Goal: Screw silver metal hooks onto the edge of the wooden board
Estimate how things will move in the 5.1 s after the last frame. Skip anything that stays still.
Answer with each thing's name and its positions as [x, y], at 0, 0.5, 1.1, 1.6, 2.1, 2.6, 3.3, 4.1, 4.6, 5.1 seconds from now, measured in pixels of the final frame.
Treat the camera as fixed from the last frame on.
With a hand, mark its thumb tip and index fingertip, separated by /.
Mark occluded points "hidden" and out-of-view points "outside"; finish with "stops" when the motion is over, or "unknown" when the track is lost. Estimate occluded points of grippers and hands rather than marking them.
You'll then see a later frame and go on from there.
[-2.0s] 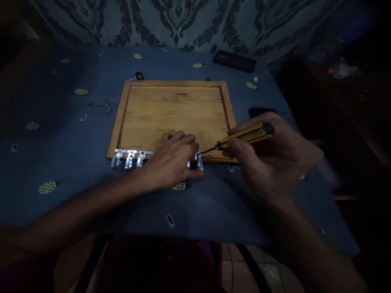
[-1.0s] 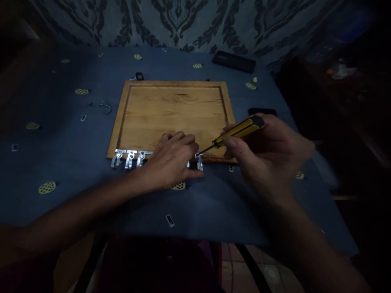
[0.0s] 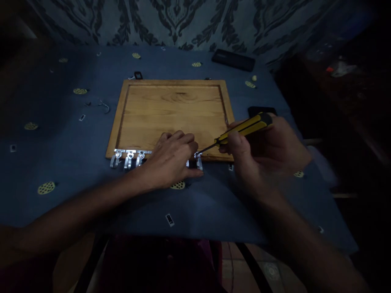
yellow and black screwdriver: [235, 134] [233, 133] [240, 139] [238, 134] [232, 136] [232, 135] [244, 134] [233, 135] [232, 137] [253, 136]
right hand: [224, 135]/[228, 140] [222, 131]/[220, 123] [222, 135]/[225, 138] [225, 131]/[222, 133] [213, 133]/[219, 136] [212, 132]/[216, 140] [227, 129]/[224, 135] [209, 137]/[215, 134] [211, 138]/[212, 145] [227, 132]/[229, 131]

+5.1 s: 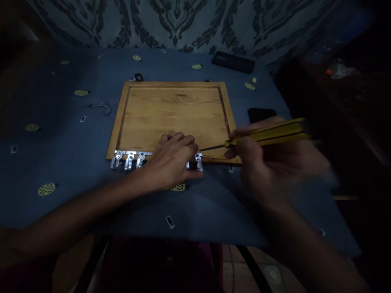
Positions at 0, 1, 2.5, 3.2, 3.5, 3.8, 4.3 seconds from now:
yellow and black screwdriver: [254, 138] [235, 138] [233, 135] [236, 132] [227, 134] stops
left hand: [201, 174]/[192, 159] [200, 174]/[192, 158] [208, 170]/[200, 149] [273, 124]/[262, 125] [262, 116]/[248, 118] [264, 118]/[250, 120] [271, 125]/[256, 129]
right hand: [227, 134]/[229, 133] [210, 137]/[216, 139] [215, 130]/[226, 146] [209, 156]/[215, 142] [193, 173]/[194, 152] [193, 173]/[194, 155] [190, 173]/[193, 159]

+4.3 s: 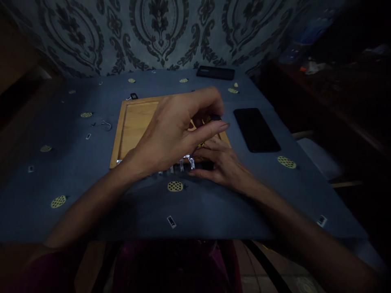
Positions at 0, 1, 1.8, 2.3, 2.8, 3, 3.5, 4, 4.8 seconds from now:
yellow and black screwdriver: [199, 133] [204, 136] [201, 134] [207, 131] [206, 132] [206, 133] [206, 133] [204, 132] [198, 103]
left hand: [230, 123]/[219, 127] [226, 121]/[218, 122] [221, 125]/[216, 118] [231, 127]/[219, 120] [233, 124]/[218, 117] [225, 128]/[220, 119] [223, 132]/[222, 121] [227, 126]/[215, 116] [212, 83]/[209, 71]

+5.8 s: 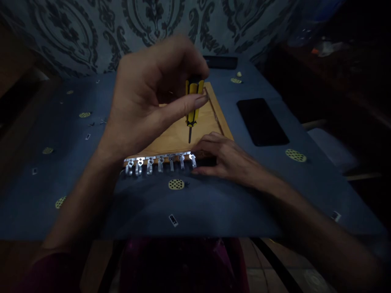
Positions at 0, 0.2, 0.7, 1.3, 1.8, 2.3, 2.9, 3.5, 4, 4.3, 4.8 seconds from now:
yellow and black screwdriver: [193, 110] [193, 113] [197, 115] [205, 127] [205, 128] [205, 129] [204, 130] [202, 129] [205, 127] [213, 122] hidden
left hand: [224, 97]/[209, 90] [215, 101]/[210, 95] [220, 109]/[214, 100] [234, 120]/[221, 114] [235, 122]/[221, 113] [231, 124]/[221, 116] [230, 129]/[217, 116] [223, 128]/[209, 117] [226, 126]/[220, 119] [225, 121]/[231, 126] [290, 79]/[226, 136]

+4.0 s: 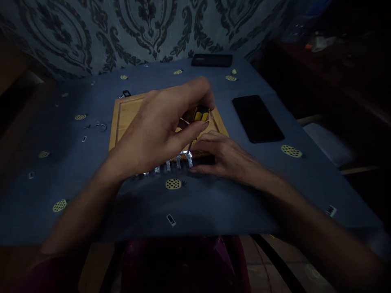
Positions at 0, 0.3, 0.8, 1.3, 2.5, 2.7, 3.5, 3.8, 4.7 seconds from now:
yellow and black screwdriver: [197, 127] [203, 122] hidden hidden hidden hidden [192, 116] [193, 116] hidden
left hand: [217, 125]/[211, 119] [216, 120]/[221, 125] [274, 77]/[218, 135] unknown

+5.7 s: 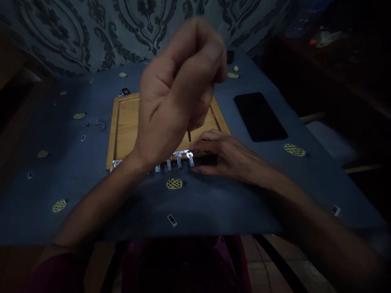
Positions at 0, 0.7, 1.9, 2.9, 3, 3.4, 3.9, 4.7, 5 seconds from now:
yellow and black screwdriver: [189, 122] [177, 122] [176, 125] stops
small dark screw: [87, 125] [87, 125] [79, 117] [130, 120] [138, 120] [188, 124] [195, 130] [199, 128] [202, 145]

